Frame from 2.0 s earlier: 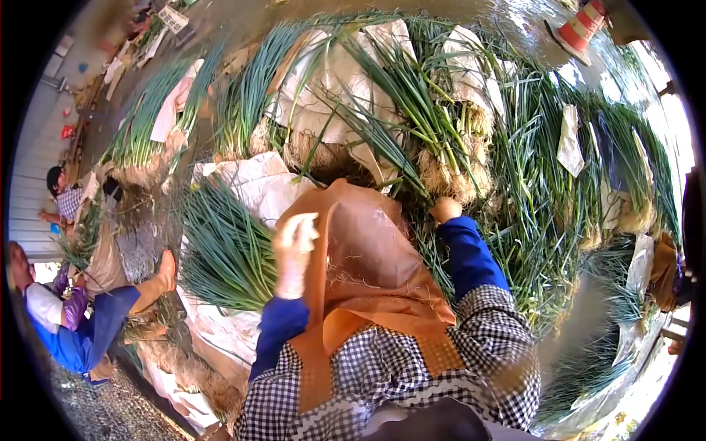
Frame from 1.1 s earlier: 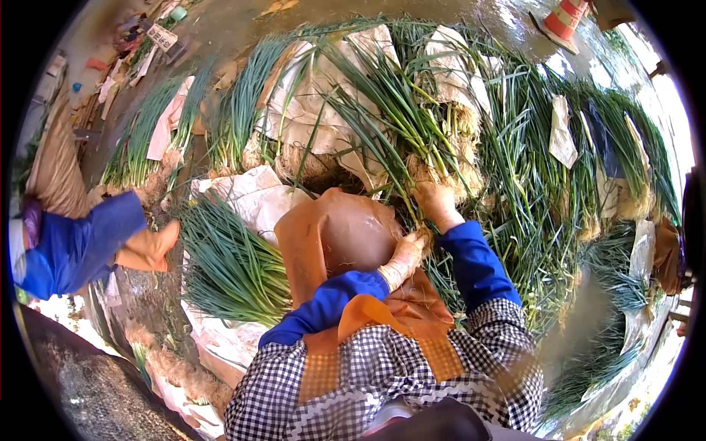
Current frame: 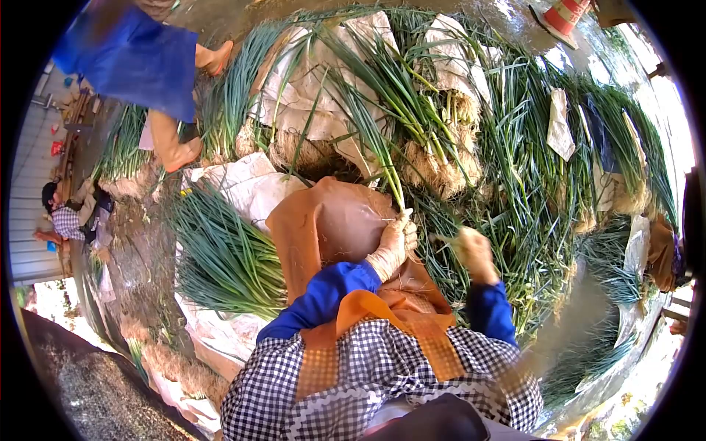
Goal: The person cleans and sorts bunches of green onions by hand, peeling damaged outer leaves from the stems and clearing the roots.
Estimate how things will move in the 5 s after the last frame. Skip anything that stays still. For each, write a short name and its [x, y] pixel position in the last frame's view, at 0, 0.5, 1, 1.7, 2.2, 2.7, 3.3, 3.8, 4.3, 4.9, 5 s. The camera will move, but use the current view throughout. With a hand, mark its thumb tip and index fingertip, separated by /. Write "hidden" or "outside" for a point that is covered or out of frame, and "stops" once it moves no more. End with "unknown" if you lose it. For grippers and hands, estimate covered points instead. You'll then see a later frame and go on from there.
bunch of green onions: [384, 160] [373, 132] [395, 174] [400, 173] [387, 171] [389, 173] [388, 174] [383, 162] [366, 161] [318, 164] [308, 162]
single green onion stalk: hidden hidden hidden hidden hidden hidden hidden hidden [434, 144] [414, 166] [429, 231]
left hand: [407, 213]/[414, 210] [391, 190]/[398, 193] [429, 231]/[432, 226] [419, 223]/[428, 223] [420, 223]/[415, 219] [423, 232]/[419, 220] [410, 223]/[414, 218] [402, 212]/[411, 213] [398, 207]/[400, 200] [336, 203]/[343, 190] [328, 201]/[334, 187]
right hand: [462, 229]/[461, 241] [440, 151]/[450, 151] [427, 194]/[422, 195] [440, 190]/[427, 198] [472, 248]/[473, 256] [408, 190]/[413, 193] [454, 219]/[455, 223] [429, 181]/[432, 188] [462, 218]/[464, 216] [434, 201]/[439, 198] [453, 253]/[457, 246]

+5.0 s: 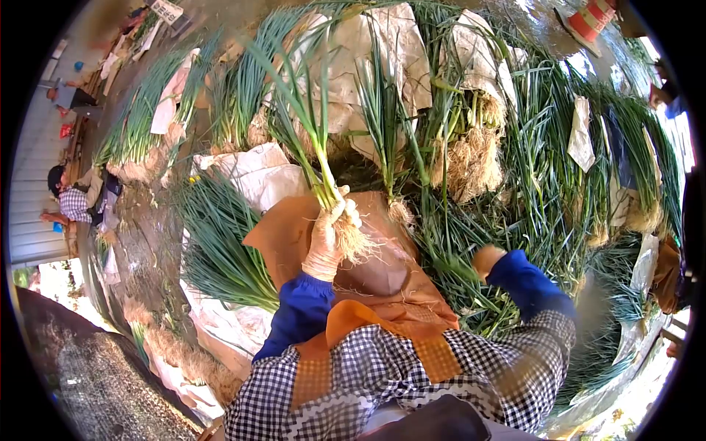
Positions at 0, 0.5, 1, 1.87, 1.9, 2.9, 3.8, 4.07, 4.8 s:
bunch of green onions: [321, 160] [331, 152] [374, 173] [380, 176] [381, 174] [391, 176] [389, 178] [396, 179] [412, 175]
left hand: [341, 203]/[348, 189] [387, 204]/[384, 199] [414, 221]/[419, 215] [415, 224]/[417, 219] [415, 223]/[416, 217] [420, 216]/[426, 218] [409, 215]/[418, 216] [426, 219]/[428, 218] [434, 228]/[435, 225]
right hand: [465, 260]/[470, 253] [398, 175]/[395, 184] [470, 219]/[473, 225] [438, 183]/[442, 189] [426, 179]/[434, 183] [469, 235]/[475, 235] [440, 212]/[437, 220] [462, 220]/[465, 209] [506, 245]/[508, 242]

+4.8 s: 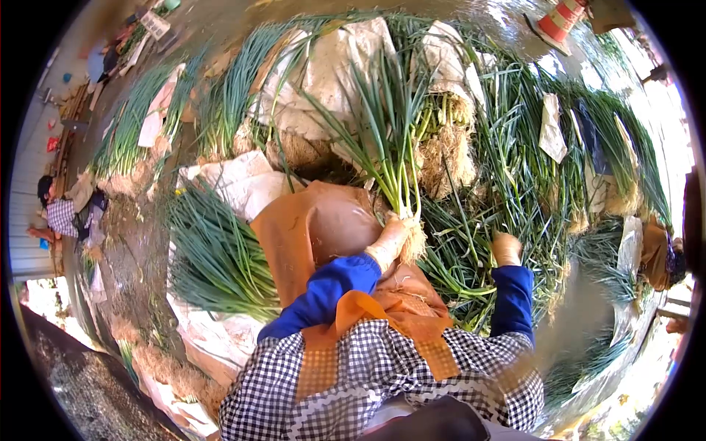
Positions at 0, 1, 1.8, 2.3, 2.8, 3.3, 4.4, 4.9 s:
bunch of green onions: [392, 171] [378, 157] [340, 111] [380, 141] [415, 181] [422, 174] [426, 182] [418, 175]
white woven sack: [447, 61] [447, 61] [495, 49] [508, 84] stops
left hand: [416, 218]/[416, 216] [402, 194]/[410, 195] [348, 149]/[360, 132] [400, 176]/[409, 161] [445, 233]/[446, 229] [450, 217]/[454, 217] [454, 221]/[458, 219] [448, 221]/[447, 215]
right hand: [487, 233]/[489, 231] [422, 162]/[423, 163] [492, 151]/[490, 143] [470, 172]/[479, 175] [450, 206]/[447, 201] [494, 236]/[488, 245] [466, 231]/[469, 233] [456, 202]/[454, 193]

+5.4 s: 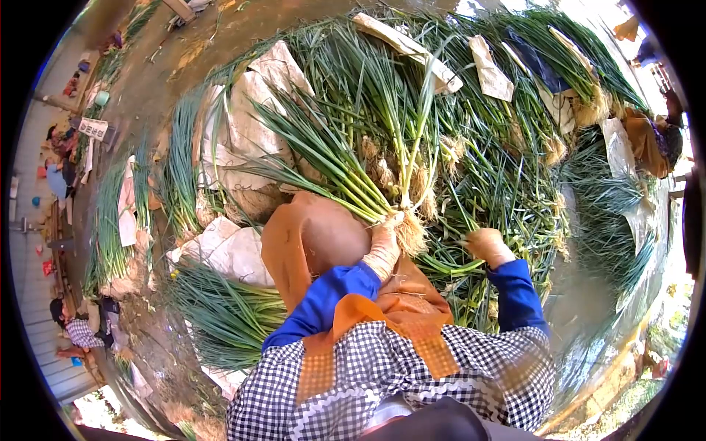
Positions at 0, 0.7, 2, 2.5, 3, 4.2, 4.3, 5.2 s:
bunch of green onions: [359, 185] [355, 186] [356, 183] [353, 185] [357, 180] [357, 184] [360, 185] [259, 170]
left hand: [402, 215]/[402, 210] [397, 213]/[400, 210] [402, 215]/[400, 209] [394, 210]/[393, 207] [393, 212]/[394, 209] [398, 214]/[397, 206] [398, 217]/[398, 208] [316, 192]/[311, 180]
right hand: [456, 237]/[465, 237] [409, 194]/[401, 185] [400, 151]/[397, 146] [466, 240]/[467, 249] [400, 226]/[406, 227] [429, 200]/[422, 199] [408, 186]/[404, 187] [407, 167]/[415, 169]

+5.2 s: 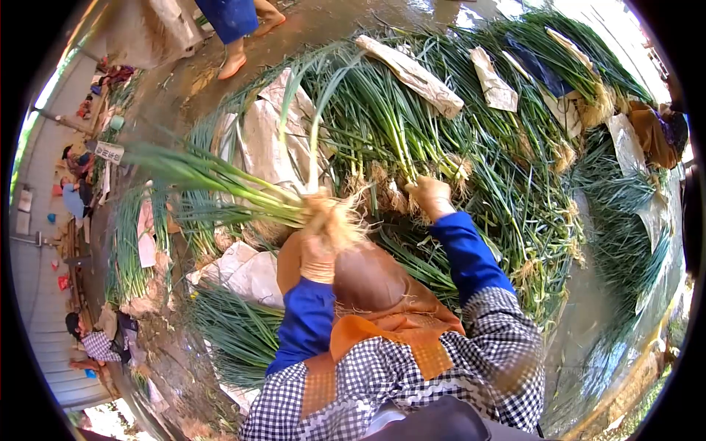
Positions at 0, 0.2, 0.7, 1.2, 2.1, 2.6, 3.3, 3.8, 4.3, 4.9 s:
bunch of green onions: [270, 198] [301, 210] [367, 212] [348, 215] [345, 211] [350, 212] [352, 208] [355, 208] [308, 189] [336, 211]
left hand: [325, 217]/[320, 206] [348, 225]/[345, 213] [409, 247]/[412, 242] [398, 241]/[401, 231] [389, 243]/[395, 231] [392, 243]/[395, 236] [391, 241]/[396, 233] [387, 237]/[395, 229] [306, 229]/[319, 210] [387, 242]/[393, 228]
right hand: [414, 187]/[423, 189] [417, 177]/[424, 177] [412, 207]/[417, 208] [460, 226]/[467, 230] [395, 184]/[396, 181] [399, 184]/[405, 196] [410, 198]/[404, 195] [499, 240]/[503, 246] [426, 221]/[437, 223] [418, 219]/[414, 211]

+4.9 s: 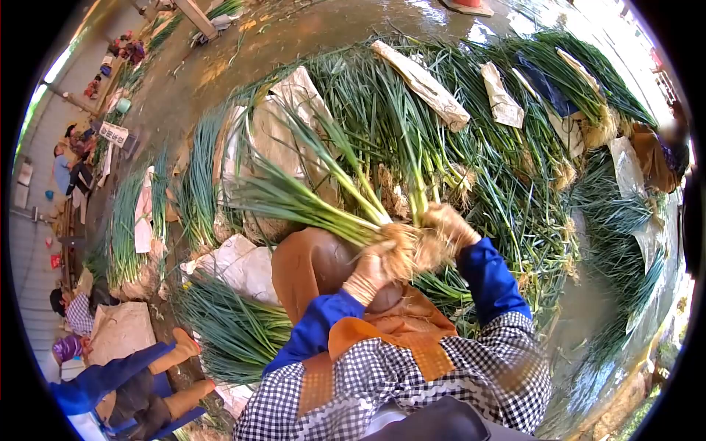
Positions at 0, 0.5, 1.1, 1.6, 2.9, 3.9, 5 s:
bunch of green onions: [342, 209] [354, 211] [353, 209] [359, 209] [359, 209] [363, 208] [350, 195]
left hand: [390, 244]/[397, 231] [398, 246]/[398, 235] [392, 247]/[404, 240] [389, 242]/[402, 236] [393, 244]/[397, 235] [398, 251]/[403, 237] [373, 230]/[381, 219]
right hand: [421, 224]/[419, 216] [455, 230]/[451, 243] [405, 190]/[401, 183] [417, 201]/[417, 210] [404, 241]/[414, 239] [412, 225]/[412, 213] [461, 238]/[464, 236]

